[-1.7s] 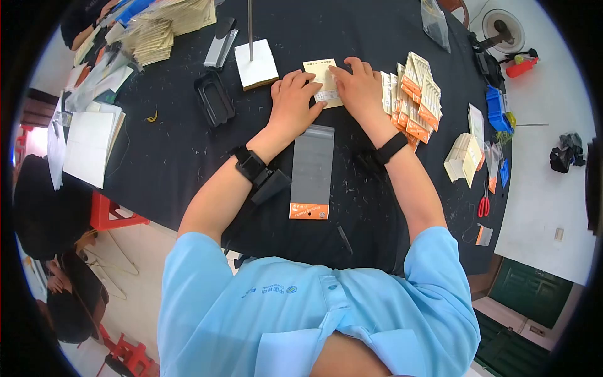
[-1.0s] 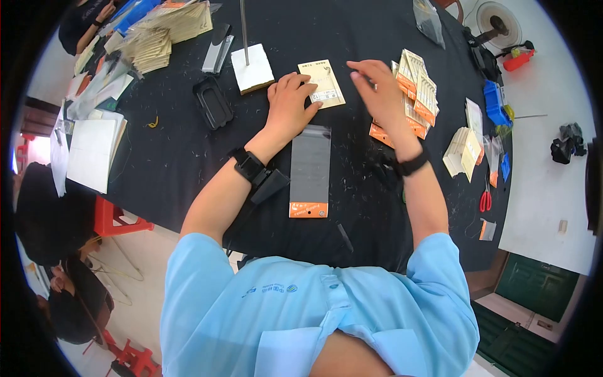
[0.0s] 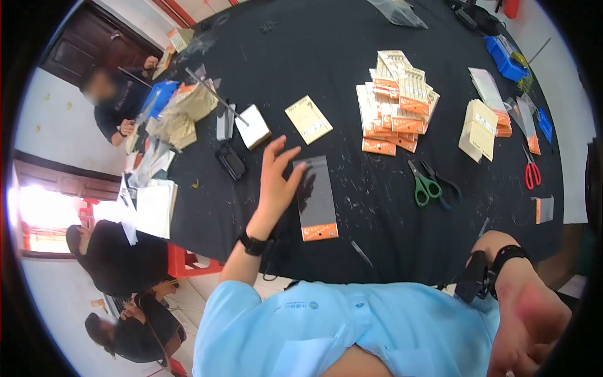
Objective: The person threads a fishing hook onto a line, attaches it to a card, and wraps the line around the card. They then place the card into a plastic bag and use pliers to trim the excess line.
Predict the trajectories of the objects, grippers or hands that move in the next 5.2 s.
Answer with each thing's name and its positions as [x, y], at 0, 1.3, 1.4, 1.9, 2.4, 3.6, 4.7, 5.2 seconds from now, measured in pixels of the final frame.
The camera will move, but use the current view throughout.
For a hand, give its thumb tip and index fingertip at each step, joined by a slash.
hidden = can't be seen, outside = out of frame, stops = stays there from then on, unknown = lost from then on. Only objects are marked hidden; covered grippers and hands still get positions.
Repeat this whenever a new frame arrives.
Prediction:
thin fishing line with hooks: hidden hidden hidden hidden [273, 56] [337, 204] [322, 181] [305, 174]
left hand: [302, 167]/[298, 150] [279, 64]/[274, 55] [277, 58]/[270, 50] [287, 49]/[272, 50] [277, 62]/[274, 60] [315, 213]/[325, 199] [270, 187]/[273, 174] [233, 189]/[232, 181]

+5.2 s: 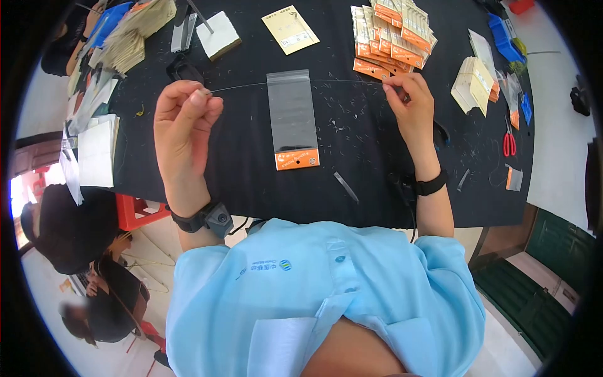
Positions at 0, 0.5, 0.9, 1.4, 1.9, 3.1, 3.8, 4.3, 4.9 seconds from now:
thin fishing line with hooks: [300, 81] [337, 108] [339, 118] [343, 110] [339, 119] stops
left hand: [196, 96]/[195, 85] [297, 114]/[300, 101] [327, 115]/[331, 105] [319, 107]/[323, 105] [327, 112]/[329, 109] stops
right hand: [389, 88]/[389, 82] [375, 97]/[372, 89] [349, 114]/[346, 105] [368, 102]/[362, 95] [346, 117]/[349, 110] stops

